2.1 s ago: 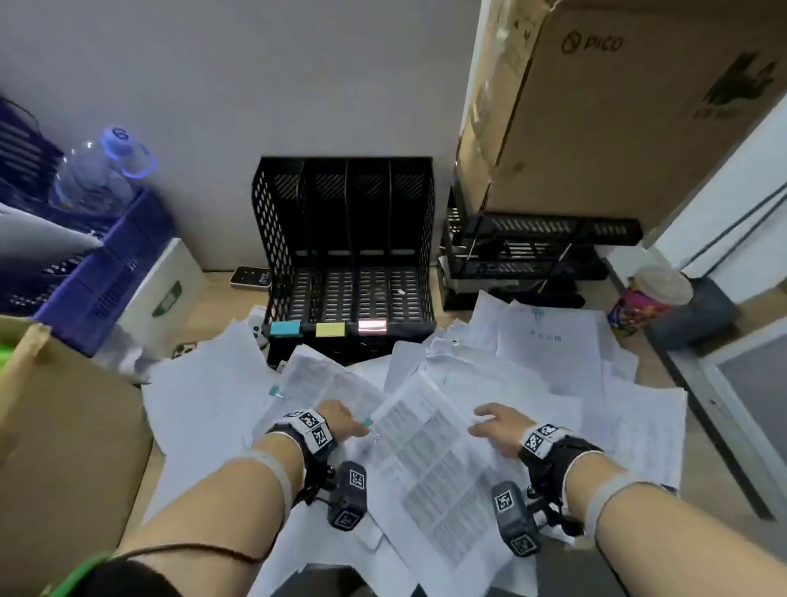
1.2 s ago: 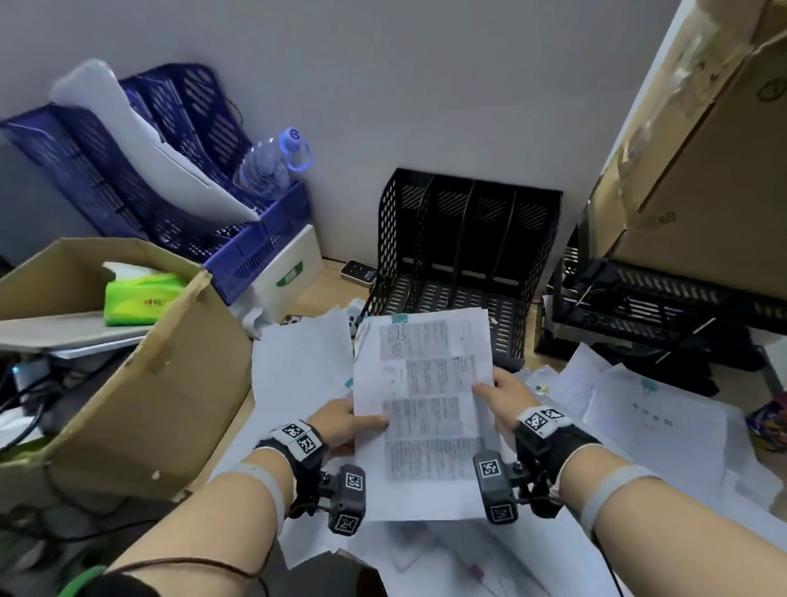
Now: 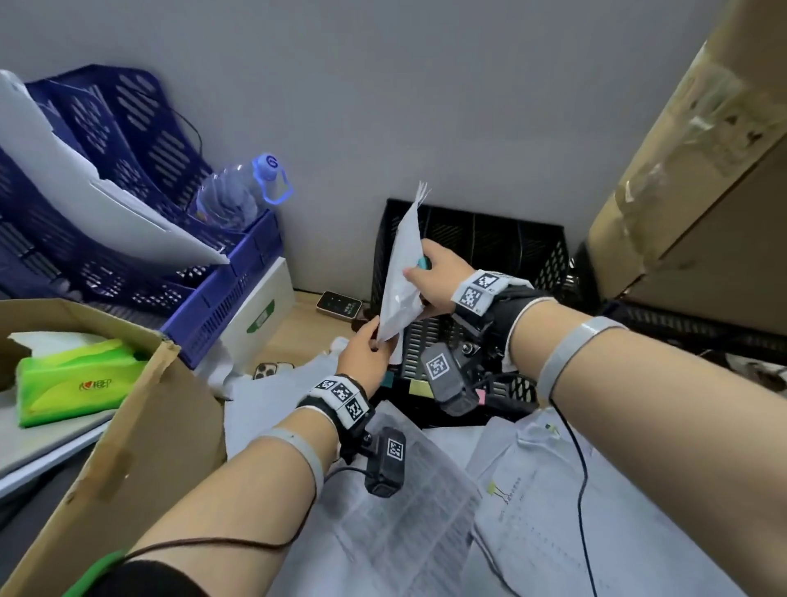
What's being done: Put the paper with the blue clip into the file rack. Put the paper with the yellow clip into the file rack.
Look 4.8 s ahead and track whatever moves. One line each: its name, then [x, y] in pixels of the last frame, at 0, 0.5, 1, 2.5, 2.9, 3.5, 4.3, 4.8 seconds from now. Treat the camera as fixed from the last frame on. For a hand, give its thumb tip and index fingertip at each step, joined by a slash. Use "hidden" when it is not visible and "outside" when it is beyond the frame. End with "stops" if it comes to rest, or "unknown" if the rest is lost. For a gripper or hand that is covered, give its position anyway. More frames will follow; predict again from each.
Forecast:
printed paper with blue clip: [401, 271] [401, 322] [401, 322] [401, 322] [391, 282] [381, 256] [394, 317] [394, 317]
printed paper with blue clip: [412, 505] [412, 505] [396, 514] hidden [449, 305] [415, 259] [404, 319] [404, 319]
paper with yellow clip and dotted column: [566, 529] [566, 529] [566, 529] [566, 529] [566, 529] [566, 529] [566, 529] [541, 538]
left hand: [391, 334]/[396, 320] [373, 357]/[372, 378] [340, 480]/[341, 476] [452, 358]/[447, 333] [400, 360]/[392, 327] [374, 335]/[388, 295] [509, 492]/[497, 498] [498, 505]/[498, 499]
right hand: [405, 272]/[407, 265] [423, 361]/[413, 368] [433, 491]/[438, 459] unknown

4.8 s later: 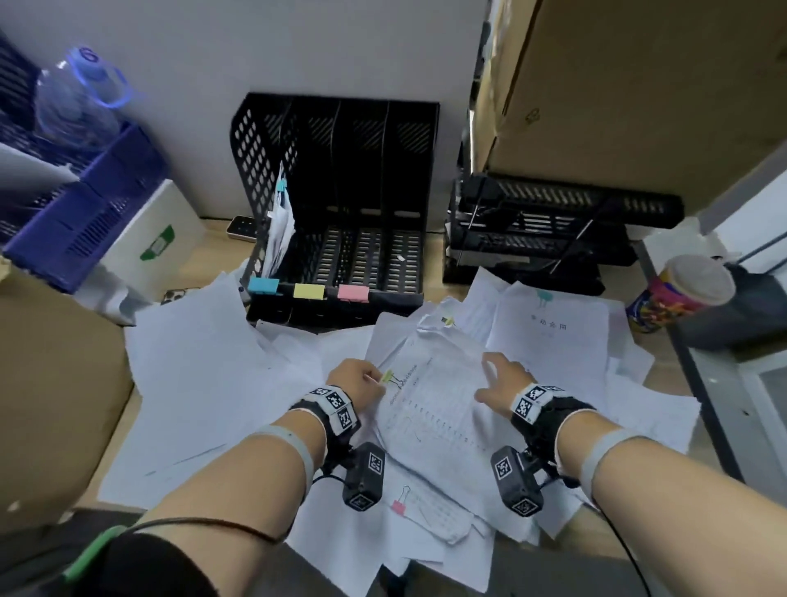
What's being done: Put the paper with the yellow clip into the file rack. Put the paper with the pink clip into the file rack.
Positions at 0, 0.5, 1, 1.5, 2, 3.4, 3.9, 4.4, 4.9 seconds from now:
paper with yellow clip and dotted column: [443, 418] [401, 423] [345, 369] [313, 261] [317, 169] [325, 227] stops
text paper with pink clip: [428, 507] [428, 507] [428, 507] [428, 507] [428, 507] [428, 434] [417, 435] [400, 427] [421, 438]
left hand: [381, 388]/[384, 384] [325, 356]/[324, 353] [292, 337]/[294, 338] [305, 237]/[299, 225] [308, 278]/[292, 221] [388, 417]/[375, 405] [382, 371]/[382, 377] [377, 364]/[381, 367] [344, 387]/[347, 384]
right hand: [479, 396]/[486, 362] [437, 352]/[447, 355] [389, 312]/[410, 295] [314, 266]/[321, 241] [311, 188]/[310, 190] [463, 389]/[469, 387] [442, 342]/[421, 320] [444, 356]/[430, 337] [485, 380]/[487, 358]

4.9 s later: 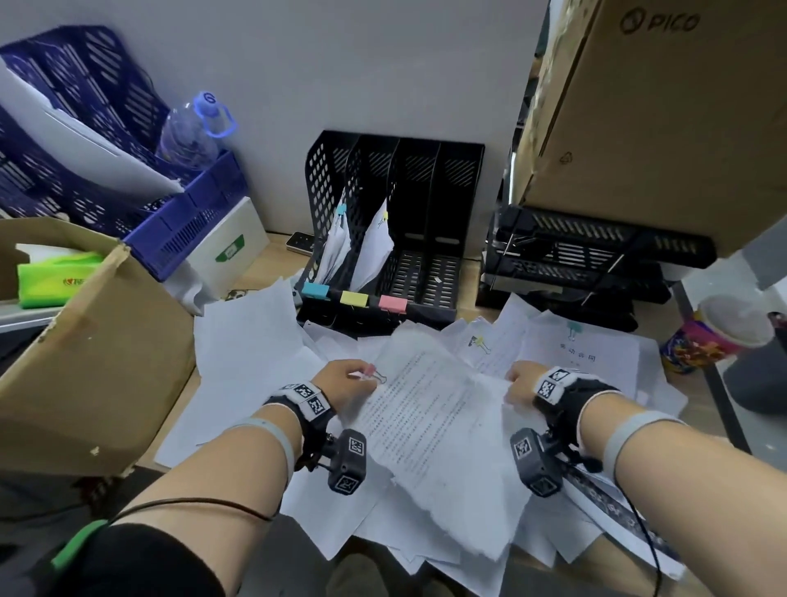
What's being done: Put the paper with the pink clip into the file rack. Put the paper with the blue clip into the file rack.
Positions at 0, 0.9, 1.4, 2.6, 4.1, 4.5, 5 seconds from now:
text paper with pink clip: [443, 433] [403, 386] [431, 231] [406, 215] [416, 220] stops
title page paper with blue clip: [584, 359] [584, 359] [584, 359] [584, 359] [493, 407] [414, 406] [359, 387]
left hand: [376, 384]/[380, 382] [366, 338]/[370, 340] [404, 237]/[408, 226] [396, 275]/[395, 276] [439, 384]/[438, 372] [357, 374]/[363, 363] [315, 354]/[321, 345]
right hand: [508, 393]/[512, 375] [454, 328]/[468, 314] [431, 264]/[427, 267] [405, 250]/[401, 260] [532, 367]/[520, 364] [457, 362]/[454, 369] [329, 374]/[365, 352]

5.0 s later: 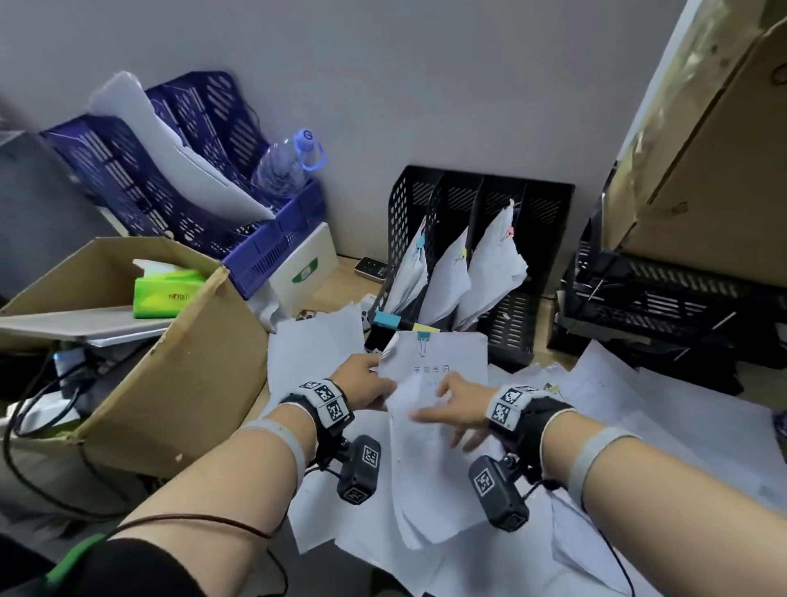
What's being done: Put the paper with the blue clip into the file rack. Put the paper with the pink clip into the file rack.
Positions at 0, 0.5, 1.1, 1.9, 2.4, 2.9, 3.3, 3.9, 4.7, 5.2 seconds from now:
printed paper with blue clip: [405, 273] [405, 273] [392, 240] [387, 238] [390, 246] [386, 242] [406, 268] stops
printed paper with blue clip: [412, 276] [412, 276] [400, 234] [395, 231] [396, 240] [393, 237] [413, 271] stops
title page paper with blue clip: [437, 431] [433, 351] [452, 246] [422, 210] [410, 225] [408, 238] [423, 263] [420, 278] stops
dark-striped paper with pink clip: [652, 535] [652, 535] [652, 535] [652, 535] hidden hidden hidden [685, 525] [662, 523] [545, 468]
left hand: [390, 389]/[397, 380] [416, 300]/[415, 307] [386, 296]/[391, 272] [380, 289]/[387, 266] [384, 291]/[393, 272] [375, 290]/[387, 261] [399, 297]/[410, 278] [543, 439]/[535, 431] [593, 468]/[582, 466] [473, 413]/[470, 412]
right hand: [408, 414]/[439, 391] [438, 337]/[435, 335] [443, 244]/[446, 232] [404, 228]/[407, 232] [387, 228]/[408, 229] [404, 254]/[408, 264] [401, 293]/[397, 309] [624, 474]/[619, 476] [690, 475]/[697, 444] [586, 418]/[570, 411]

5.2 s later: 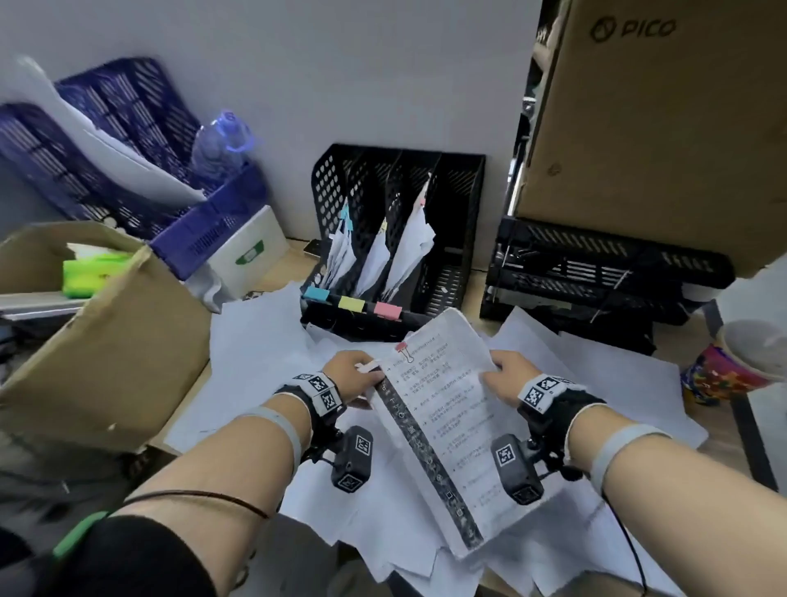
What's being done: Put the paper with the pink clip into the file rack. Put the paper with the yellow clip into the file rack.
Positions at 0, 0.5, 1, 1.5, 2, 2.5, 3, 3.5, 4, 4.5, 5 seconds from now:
text paper with pink clip: [412, 246] [412, 246] [414, 228] [399, 215] [390, 213] [396, 214] [403, 220] [413, 238] stops
dark-striped paper with pink clip: [453, 425] [424, 413] [431, 284] [378, 208] [382, 161] [400, 223] [405, 227] [417, 259] stops
handwritten paper with yellow clip: [523, 338] [523, 338] [523, 338] [523, 338] [523, 338] [523, 338] [523, 338] [523, 338] [518, 402] [427, 417] [379, 366]
left hand: [381, 375]/[380, 375] [375, 344]/[381, 345] [418, 286]/[430, 266] [369, 259]/[377, 254] [364, 252]/[372, 247] [368, 258]/[380, 232] [383, 279]/[399, 259] [457, 386]/[454, 390] [455, 406]/[465, 398] [357, 379]/[370, 380] [335, 345]/[345, 350]
right hand: [486, 375]/[475, 371] [377, 389]/[407, 358] [458, 275]/[458, 283] [402, 192]/[404, 195] [385, 176]/[389, 198] [392, 259]/[399, 271] [393, 257]/[393, 271] [506, 400]/[504, 401] [549, 417]/[561, 395] [482, 377]/[484, 383] [328, 380]/[366, 372]

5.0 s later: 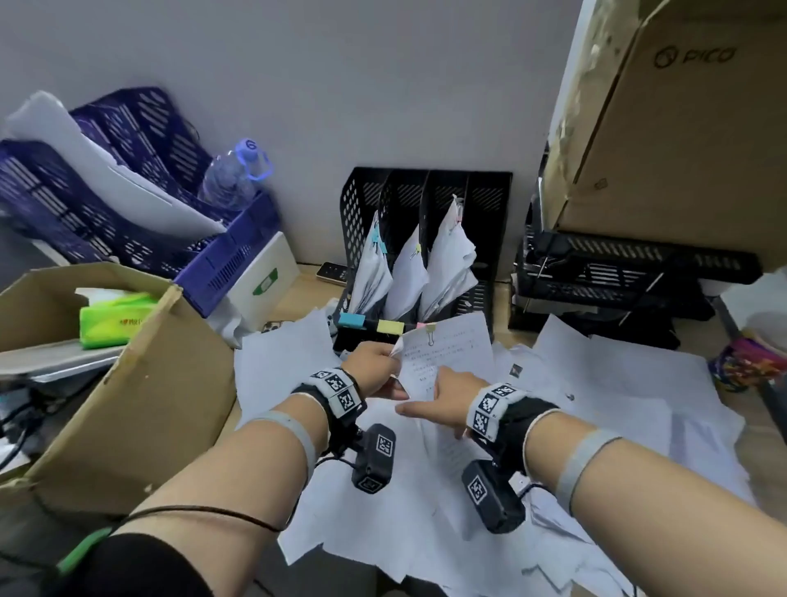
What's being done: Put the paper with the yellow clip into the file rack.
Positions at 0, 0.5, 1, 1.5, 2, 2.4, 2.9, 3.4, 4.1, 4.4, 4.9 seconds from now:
paper with yellow clip and dotted column: [406, 278] [406, 278] [391, 239] [383, 228] [405, 272] stops
handwritten paper with yellow clip: [449, 388] [455, 315] [436, 212] [416, 222] [406, 234] [414, 274] stops
illustrated paper with yellow clip: [517, 427] [517, 427] [517, 427] [517, 427] [517, 427] [517, 427] [517, 427] [590, 413] [514, 439] [465, 431] [461, 325]
left hand: [398, 370]/[412, 375] [427, 327]/[431, 312] [385, 303]/[390, 278] [360, 293]/[373, 253] [372, 304]/[388, 265] [419, 324]/[412, 315] [505, 418]/[481, 413] [522, 405]/[512, 424] [436, 390]/[442, 392] [403, 388]/[404, 379] [430, 322]/[424, 325]
right hand: [400, 408]/[432, 395] [456, 336]/[450, 352] [440, 246]/[436, 261] [401, 236]/[407, 249] [397, 267]/[398, 285] [426, 313]/[418, 322] [563, 431]/[549, 430] [551, 437]/[545, 436] [543, 385]/[535, 382] [503, 372]/[502, 359] [414, 356]/[457, 341]

